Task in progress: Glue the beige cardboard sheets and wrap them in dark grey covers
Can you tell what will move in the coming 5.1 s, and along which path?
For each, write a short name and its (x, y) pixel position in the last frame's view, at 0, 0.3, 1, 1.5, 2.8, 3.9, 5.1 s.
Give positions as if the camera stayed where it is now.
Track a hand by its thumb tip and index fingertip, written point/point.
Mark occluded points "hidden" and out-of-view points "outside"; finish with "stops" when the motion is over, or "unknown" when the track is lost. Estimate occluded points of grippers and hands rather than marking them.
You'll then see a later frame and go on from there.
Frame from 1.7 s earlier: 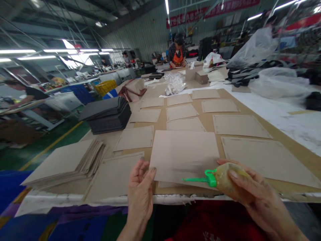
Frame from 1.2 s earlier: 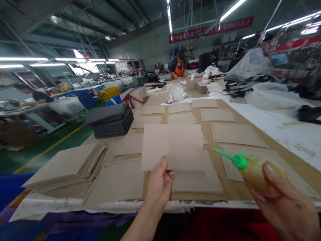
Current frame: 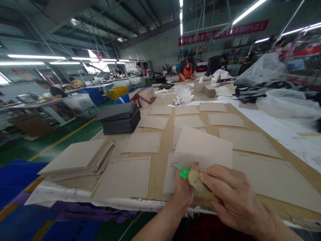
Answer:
glue bottle with green nozzle: (198, 179) (199, 177) (222, 144) (213, 156) (237, 144) (272, 153) (283, 175)
beige cardboard sheet: (199, 154) (204, 156) (201, 161) (199, 155) (202, 157) (197, 153) (200, 154)
right hand: (211, 181)/(202, 182) (212, 181)/(202, 181) (223, 147)/(222, 142) (223, 157)/(217, 157) (240, 145)/(236, 143) (271, 152)/(273, 154) (284, 179)/(278, 178)

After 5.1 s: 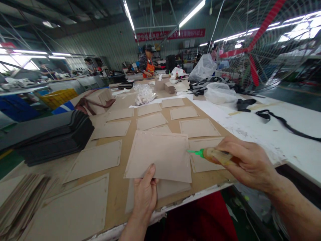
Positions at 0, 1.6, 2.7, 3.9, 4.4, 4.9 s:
glue bottle with green nozzle: (217, 156) (287, 166) (275, 174) hidden hidden hidden
beige cardboard sheet: (160, 156) (167, 136) (179, 129) (211, 105) (211, 108) (211, 108)
left hand: (156, 166)/(151, 165) (167, 145)/(161, 141) (176, 137)/(171, 134) (216, 101)/(214, 103) (195, 119)/(190, 119) (138, 208)/(137, 188)
right hand: (217, 159)/(214, 159) (292, 162)/(286, 158) (277, 173)/(272, 170) unknown

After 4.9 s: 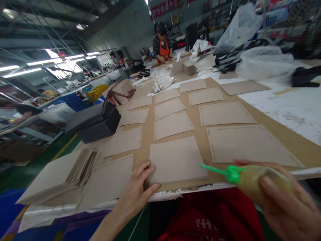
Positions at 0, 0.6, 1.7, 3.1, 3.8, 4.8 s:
glue bottle with green nozzle: hidden (205, 177) (212, 170) (198, 167) (195, 164) (197, 163)
beige cardboard sheet: (177, 161) (177, 161) (177, 161) (170, 169) (176, 175) (176, 174)
left hand: (155, 184)/(155, 168) (156, 182)/(154, 169) (162, 176)/(167, 140) (167, 147)/(171, 142) (172, 151)/(174, 147) (174, 151)/(174, 147)

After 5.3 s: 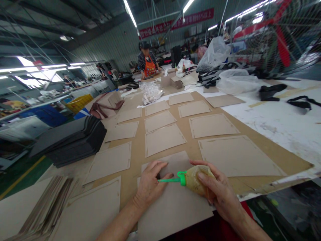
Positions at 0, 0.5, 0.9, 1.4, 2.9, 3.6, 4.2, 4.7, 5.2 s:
glue bottle with green nozzle: (198, 180) (207, 180) (241, 179) (246, 167) (158, 177) (155, 167) (173, 124) (168, 144) (177, 135)
beige cardboard sheet: (173, 197) (173, 197) (139, 160) (138, 144) (171, 143) (171, 141) (177, 148) stops
left hand: (171, 173)/(169, 165) (175, 176)/(165, 169) (125, 159)/(123, 155) (136, 155)/(131, 151) (171, 165)/(176, 166) (174, 160)/(180, 163) (177, 159)/(182, 155) (177, 159)/(180, 153) (176, 159)/(179, 155)
right hand: (199, 173)/(192, 163) (211, 174)/(200, 162) (246, 176)/(234, 167) (248, 161)/(240, 151) (166, 173)/(157, 175) (158, 167)/(153, 167) (173, 126)/(169, 124) (172, 146)/(164, 149) (178, 135)/(174, 135)

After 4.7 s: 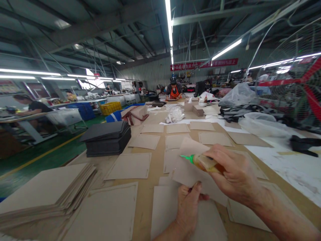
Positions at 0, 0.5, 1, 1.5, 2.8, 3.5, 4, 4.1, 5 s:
glue bottle with green nozzle: (206, 163) (214, 159) (229, 148) (242, 153) (262, 166) (262, 194) (262, 201) (261, 191) (263, 192)
beige cardboard sheet: (201, 171) (202, 169) (204, 171) (202, 168) (195, 165) stops
left hand: (202, 182)/(204, 178) (201, 182)/(203, 180) (203, 183)/(204, 184) (201, 183)/(200, 181) (195, 180)/(190, 177) (193, 176)/(188, 176) stops
right hand: (208, 166)/(203, 167) (214, 159)/(211, 157) (232, 148)/(227, 146) (244, 152)/(242, 151) (258, 165)/(261, 165) (268, 200)/(260, 197) (266, 203)/(258, 198) (265, 197)/(259, 192) (266, 197)/(260, 191)

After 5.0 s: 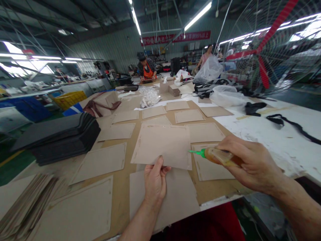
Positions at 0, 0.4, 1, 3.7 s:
glue bottle with green nozzle: (219, 156) (217, 169) (221, 142) hidden
beige cardboard sheet: (162, 146) (163, 146) (166, 146) (244, 131)
left hand: (164, 157)/(160, 157) (165, 157)/(161, 157) (167, 158)/(163, 156) (131, 233)/(124, 222)
right hand: (222, 159)/(217, 155) (222, 168)/(216, 167) (224, 145)/(221, 143) unknown

